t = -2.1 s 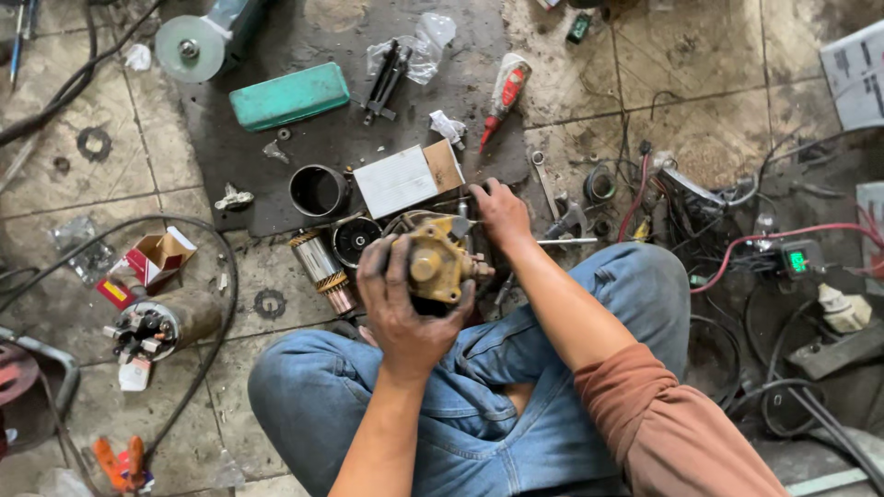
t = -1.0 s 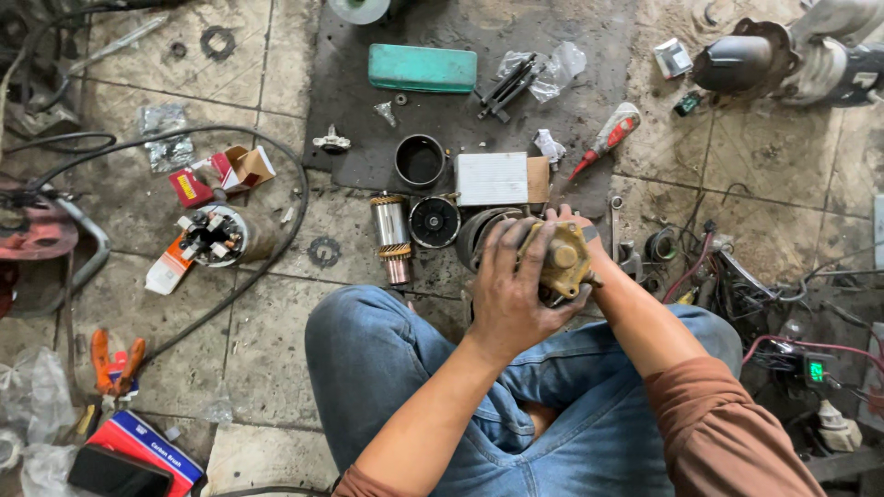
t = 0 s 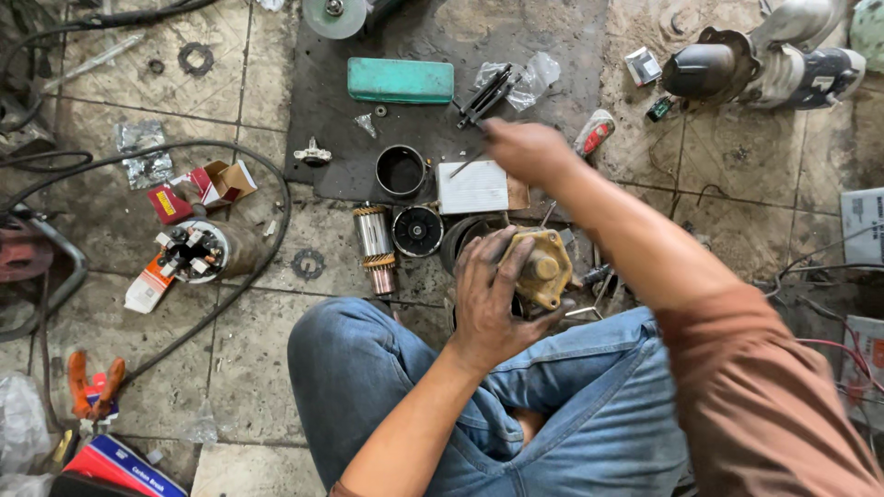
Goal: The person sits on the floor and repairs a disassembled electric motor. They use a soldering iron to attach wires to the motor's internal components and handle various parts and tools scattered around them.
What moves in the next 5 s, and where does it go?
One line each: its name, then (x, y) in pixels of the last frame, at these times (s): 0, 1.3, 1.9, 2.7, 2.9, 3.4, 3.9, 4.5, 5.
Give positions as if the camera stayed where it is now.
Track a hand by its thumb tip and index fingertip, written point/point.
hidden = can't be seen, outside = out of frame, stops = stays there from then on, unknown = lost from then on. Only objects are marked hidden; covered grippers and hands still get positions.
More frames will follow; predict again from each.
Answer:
starter motor housing: (483, 255) (480, 287) stops
brass solenoid cover: (543, 268) (410, 244) (374, 201) (392, 193) (400, 193) (374, 188) (380, 185) (386, 166) (386, 166)
solenoid plunger with rod: hidden (532, 271) (520, 273) (656, 243) (675, 218) (546, 150) (480, 143) (472, 156) (472, 156)
long thin through-bolt: (470, 160) (426, 155) stops
hammer with dark metal handle: (597, 276) (576, 300) (569, 296) (559, 289) stops
left hand: (569, 307)/(528, 239) (449, 294)/(418, 226) (350, 217)/(379, 200) (357, 206)/(387, 191) (364, 203)/(395, 190) (342, 198)/(370, 182) (366, 180)/(378, 170) (355, 189)/(371, 185) (377, 198)/(389, 197)
right hand: (479, 140)/(489, 137) (638, 276)/(629, 267) (517, 300)/(529, 259) (725, 233)/(714, 211) (758, 206)/(731, 201) (572, 136)/(564, 134) (490, 123)/(487, 134) (554, 161)/(547, 152) (582, 269)/(588, 244)

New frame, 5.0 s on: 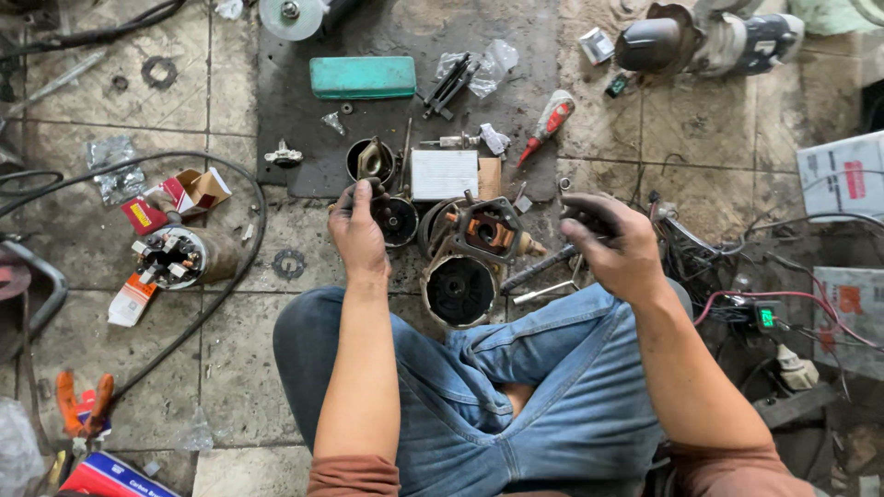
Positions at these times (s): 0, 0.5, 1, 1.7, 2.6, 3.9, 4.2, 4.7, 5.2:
small metal spring: hidden hidden hidden (454, 197) (405, 171) hidden hidden hidden hidden
thin black gasket: (490, 215) (490, 215) (490, 215) (490, 215) (490, 215) (490, 215) (486, 220) (498, 227) (464, 201)
left hand: (363, 184)/(375, 182) (361, 189)/(371, 187) (374, 186)/(384, 184) (441, 210)/(443, 185) (398, 186)/(391, 173) (457, 208)/(451, 216) (446, 202)/(442, 207) (464, 238)/(461, 209) (431, 204)/(431, 191)
right hand: (567, 228)/(569, 204) (480, 255)/(479, 235) (484, 248)/(490, 232) (481, 193)/(489, 174) (568, 234)/(569, 223) (536, 260)/(540, 238) (519, 229)/(529, 218) (525, 237)/(541, 224) (500, 204)/(501, 186)

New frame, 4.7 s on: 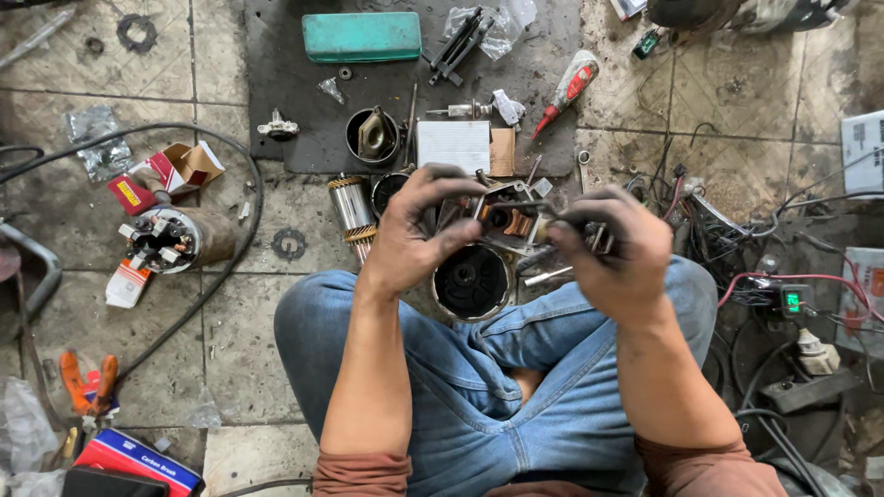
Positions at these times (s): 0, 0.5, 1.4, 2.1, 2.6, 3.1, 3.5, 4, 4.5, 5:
starter motor housing: (483, 253) (483, 253) (485, 242) (479, 228) (479, 225) (480, 231) (486, 244) (489, 246) (490, 238) (495, 243)
thin black gasket: (514, 210) (475, 178) (470, 97) (470, 97) (470, 97) (470, 97) (470, 97) (470, 97) hidden hidden
left hand: (477, 229)/(475, 194) (441, 188)/(440, 173) (415, 145)/(408, 128) (414, 131)/(411, 115) (431, 132)/(425, 114) (443, 144)/(438, 126) (446, 156)/(443, 138) (455, 193)/(451, 206) (436, 231)/(447, 246) (455, 276)/(466, 268)
right hand: (547, 227)/(567, 214) (519, 189)/(521, 169) (548, 196)/(541, 171) (544, 189)/(536, 167) (543, 190)/(538, 168) (544, 180)/(526, 170) (570, 166)/(543, 160) (543, 270)/(540, 247) (524, 222)/(515, 234) (509, 215)/(502, 201)

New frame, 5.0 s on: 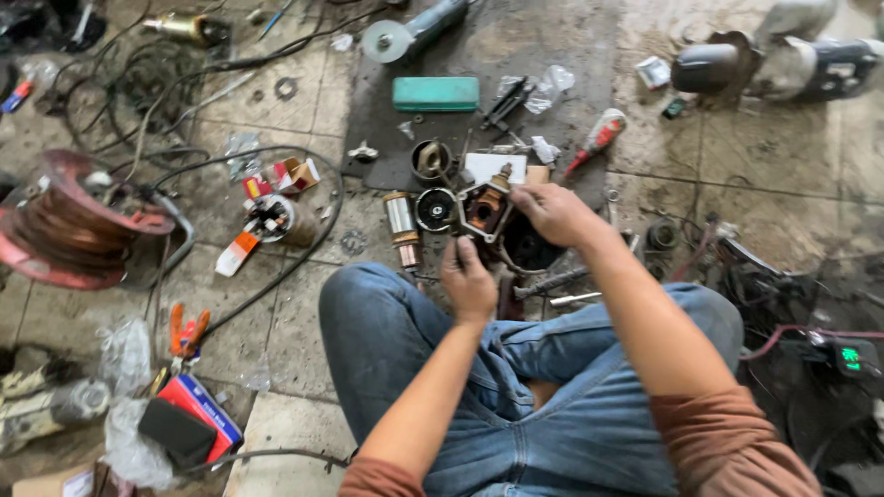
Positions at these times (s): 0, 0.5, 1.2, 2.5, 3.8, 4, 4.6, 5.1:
starter motor housing: (503, 224) (487, 214) (481, 211) (479, 206) (473, 200) (474, 202) stops
left hand: (462, 237)/(474, 238) (432, 201)/(441, 224) (452, 214)/(446, 211) (474, 221)/(449, 197) (302, 70)/(282, 52) (430, 146)/(424, 127) (459, 192)/(438, 161) (438, 186)/(447, 177)
right hand: (510, 190)/(509, 187) (502, 204)/(514, 181) (495, 201)/(508, 170) (486, 208)/(512, 164) (468, 208)/(504, 161) (456, 235)/(506, 161) (473, 235)/(497, 162) (496, 241)/(487, 161)

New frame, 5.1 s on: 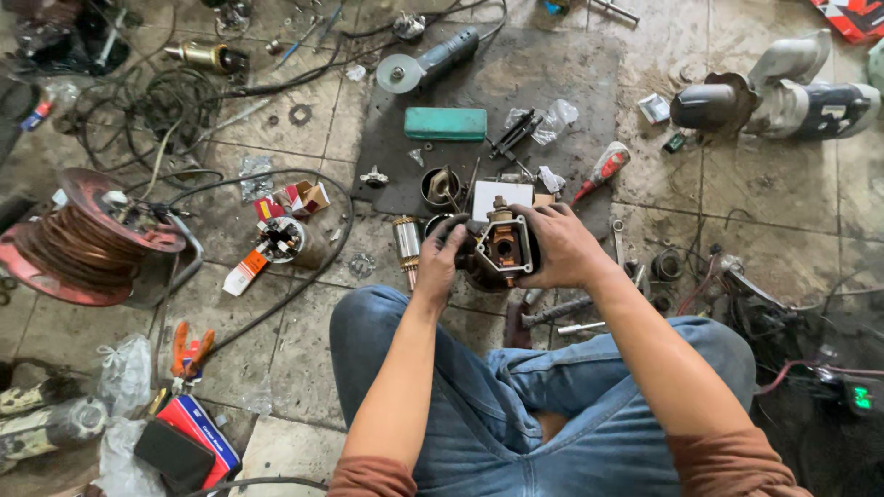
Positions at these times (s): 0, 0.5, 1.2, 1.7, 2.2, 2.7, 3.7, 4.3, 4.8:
starter motor housing: (499, 251) (496, 248) (496, 246) (499, 246) (504, 250) (505, 247) (504, 245) (502, 247) (525, 248)
soldering iron with dark blue handle: hidden hidden hidden (319, 152) (319, 152) (319, 152) (318, 110) (275, 24) (475, 69)
left hand: (461, 228)/(469, 219) (466, 227)/(472, 220) (465, 225)/(471, 218) (469, 226)/(474, 218) (461, 229)/(467, 222) (333, 156)/(321, 156) (304, 112)/(301, 97) (271, 93)/(249, 56) (468, 179)/(438, 128)
right hand: (521, 285)/(513, 206) (517, 280)/(513, 200) (518, 278)/(512, 200) (518, 278)/(513, 201) (522, 282)/(517, 204) (519, 279)/(513, 202) (516, 273)/(509, 187) (516, 282)/(515, 201) (578, 303)/(574, 200)

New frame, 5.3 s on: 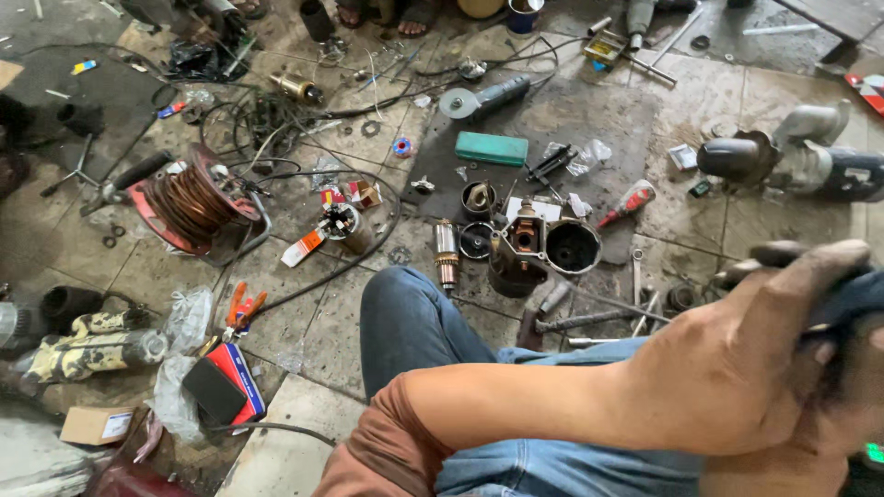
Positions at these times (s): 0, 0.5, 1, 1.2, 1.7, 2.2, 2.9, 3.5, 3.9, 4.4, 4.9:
soldering iron with dark blue handle: (849, 304) (663, 275) (601, 268) (609, 264) (619, 274) (604, 284) (662, 156) (521, 188) (593, 167) (549, 184) (538, 199)
blue and red solder spool: (402, 146) (402, 146) (402, 146) (401, 143) (393, 141) (385, 225) (401, 233) (416, 240) (426, 252) stops
length of solder wire: hidden hidden hidden hidden hidden hidden hidden (462, 234) (469, 214) (464, 214) (446, 197)
left hand: (812, 353)/(816, 263) (514, 198)/(514, 188) (416, 145)/(404, 124) (415, 139)/(403, 113) (404, 125)/(390, 105) (387, 169)/(397, 173) (404, 265)/(402, 267) (450, 256)/(444, 263) (389, 253)/(378, 271) (417, 232)/(417, 231) (449, 238)/(445, 231)
right hand: (856, 354)/(834, 255) (655, 298)/(656, 273) (593, 273)/(595, 268) (598, 275)/(599, 271) (605, 284)/(605, 280) (582, 282)/(582, 296) (626, 160)/(612, 158) (494, 205)/(490, 199) (558, 173)/(558, 170) (528, 197)/(530, 174) (515, 212)/(519, 215)

